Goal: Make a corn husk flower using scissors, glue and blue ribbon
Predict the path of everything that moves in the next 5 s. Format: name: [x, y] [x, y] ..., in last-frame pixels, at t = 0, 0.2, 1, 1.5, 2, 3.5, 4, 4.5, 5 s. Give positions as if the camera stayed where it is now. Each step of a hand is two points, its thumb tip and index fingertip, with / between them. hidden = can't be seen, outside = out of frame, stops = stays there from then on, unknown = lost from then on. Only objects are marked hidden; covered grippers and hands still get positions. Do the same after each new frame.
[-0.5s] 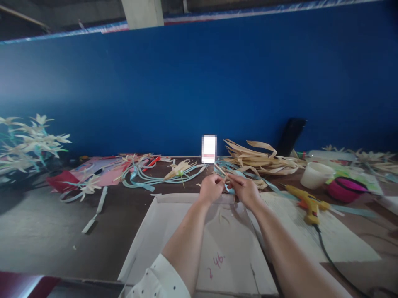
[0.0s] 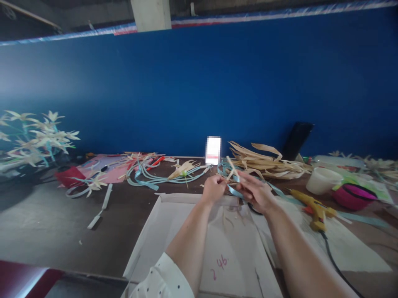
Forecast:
thin wooden stick: [233, 167] [224, 175] [223, 177] [227, 173] [224, 177] [243, 167] [243, 167] [238, 170] [243, 167]
small corn husk petal: [229, 176] [230, 178] [229, 176] [230, 179] [227, 179] [243, 223] hidden hidden hidden
small corn husk petal: hidden hidden hidden hidden hidden hidden [242, 223] [235, 183] [232, 179]
left hand: [226, 181]/[228, 184] [227, 182]/[228, 185] [225, 182]/[227, 184] [227, 183]/[228, 187] [225, 182]/[227, 186] [244, 225]/[248, 222] [243, 222]/[245, 222] [236, 181]/[233, 185] [232, 177]/[230, 180]
right hand: [240, 179]/[236, 171] [232, 185]/[226, 178] [233, 185]/[227, 178] [237, 181]/[232, 176] [231, 186]/[226, 179] [246, 176]/[243, 171] [246, 176]/[242, 172] [241, 178]/[237, 174] [238, 178]/[237, 182]

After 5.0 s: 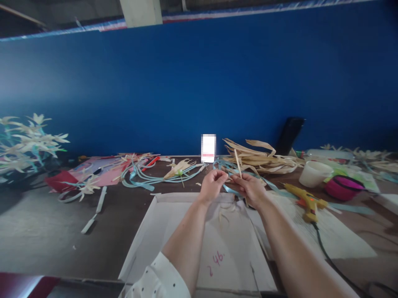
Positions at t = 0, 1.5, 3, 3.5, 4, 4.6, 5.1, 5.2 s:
thin wooden stick: [238, 164] [230, 165] [219, 173] [230, 164] [224, 168] [220, 172] [240, 164] [243, 164]
small corn husk petal: [228, 176] [221, 172] [223, 177] [223, 173] [220, 175] [223, 176] [228, 178] [233, 194]
left hand: [227, 174]/[226, 177] [219, 175]/[221, 177] [220, 177]/[222, 179] [221, 177]/[221, 180] [219, 175]/[220, 180] [223, 177]/[224, 179] [225, 183]/[225, 185] [231, 194]/[230, 195]
right hand: [232, 175]/[232, 179] [234, 174]/[228, 170] [226, 181]/[221, 175] [235, 176]/[233, 166] [230, 179]/[225, 169] [228, 181]/[222, 175] [243, 174]/[239, 169] [245, 173]/[243, 167]

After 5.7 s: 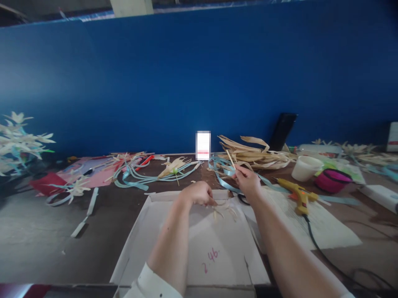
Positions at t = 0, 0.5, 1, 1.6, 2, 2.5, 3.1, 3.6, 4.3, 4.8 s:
thin wooden stick: [231, 161] [231, 161] [224, 162] [223, 167] [228, 162] [227, 162] [234, 159] [232, 159] [215, 170] [214, 171]
small corn husk petal: hidden [220, 210] [221, 199] [222, 185] [220, 201] [221, 190] [220, 202] hidden hidden hidden
small corn husk petal: hidden hidden hidden hidden hidden hidden hidden [219, 211] [218, 172] [220, 173]
left hand: [219, 206]/[211, 206] [217, 209]/[217, 209] [221, 197]/[223, 194] [222, 186]/[221, 184] [223, 193]/[223, 192] [224, 187]/[221, 189] [219, 203]/[217, 201] [216, 210]/[218, 208] [217, 179]/[215, 180] [220, 178]/[220, 180]
right hand: [236, 170]/[233, 165] [235, 170]/[232, 167] [228, 172]/[225, 168] [222, 177]/[220, 172] [226, 173]/[224, 168] [225, 174]/[224, 169] [231, 171]/[229, 168] [230, 170]/[228, 168] [224, 177]/[218, 171] [222, 177]/[217, 175]

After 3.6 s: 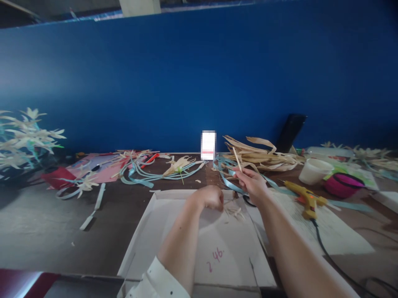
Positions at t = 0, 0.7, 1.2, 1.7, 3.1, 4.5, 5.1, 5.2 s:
thin wooden stick: [238, 160] [220, 169] [219, 170] [220, 170] [220, 167] [217, 153] stops
small corn husk petal: [223, 211] [223, 172] [226, 173] [225, 172] [226, 171] [215, 168] stops
left hand: [220, 210]/[222, 208] [222, 179]/[220, 180] [225, 178]/[225, 181] [225, 176]/[224, 180] [225, 173]/[224, 176] [213, 172]/[214, 174] stops
right hand: [235, 171]/[233, 168] [230, 177]/[223, 171] [227, 177]/[222, 175] [227, 177]/[222, 172] [228, 176]/[222, 171] [222, 159]/[218, 156] stops

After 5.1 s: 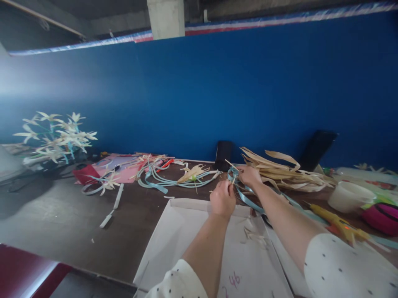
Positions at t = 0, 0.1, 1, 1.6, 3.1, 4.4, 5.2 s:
thin wooden stick: [232, 165] [231, 164] [215, 162] [238, 151] [259, 175] [253, 173] [238, 183]
small corn husk petal: [232, 181] [232, 180] [232, 180] [233, 181] [247, 183] [240, 181] [241, 189]
left hand: [231, 186]/[232, 187] [230, 186]/[232, 187] [231, 186]/[232, 187] [231, 186]/[232, 187] [243, 190]/[245, 192] [236, 185]/[237, 188] [240, 189]/[243, 193]
right hand: [240, 172]/[235, 169] [238, 171]/[233, 168] [227, 167]/[222, 168] [239, 159]/[237, 162] [252, 186]/[246, 185] [255, 184]/[247, 181] [245, 191]/[239, 185]

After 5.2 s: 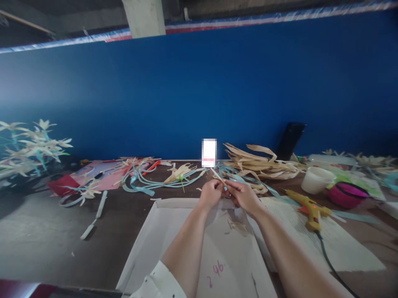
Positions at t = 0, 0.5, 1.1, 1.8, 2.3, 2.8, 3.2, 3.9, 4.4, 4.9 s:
thin wooden stick: [220, 178] [216, 177] [220, 174] [220, 177] [223, 173] [238, 168] [242, 170] [254, 167] [248, 165] [221, 177]
left hand: [222, 183]/[226, 186] [220, 184]/[223, 189] [222, 184]/[224, 191] [221, 183]/[224, 188] [222, 186]/[225, 191] [221, 183]/[224, 189] [227, 187]/[229, 194] [224, 186]/[227, 192] [222, 184]/[225, 189] [225, 184]/[227, 189]
right hand: [226, 185]/[221, 180] [227, 189]/[220, 179] [233, 187]/[225, 176] [226, 185]/[221, 181] [235, 183]/[230, 177] [234, 179]/[233, 181] [232, 181]/[233, 181] [241, 174]/[241, 175] [238, 177]/[237, 172] [227, 185]/[221, 185]

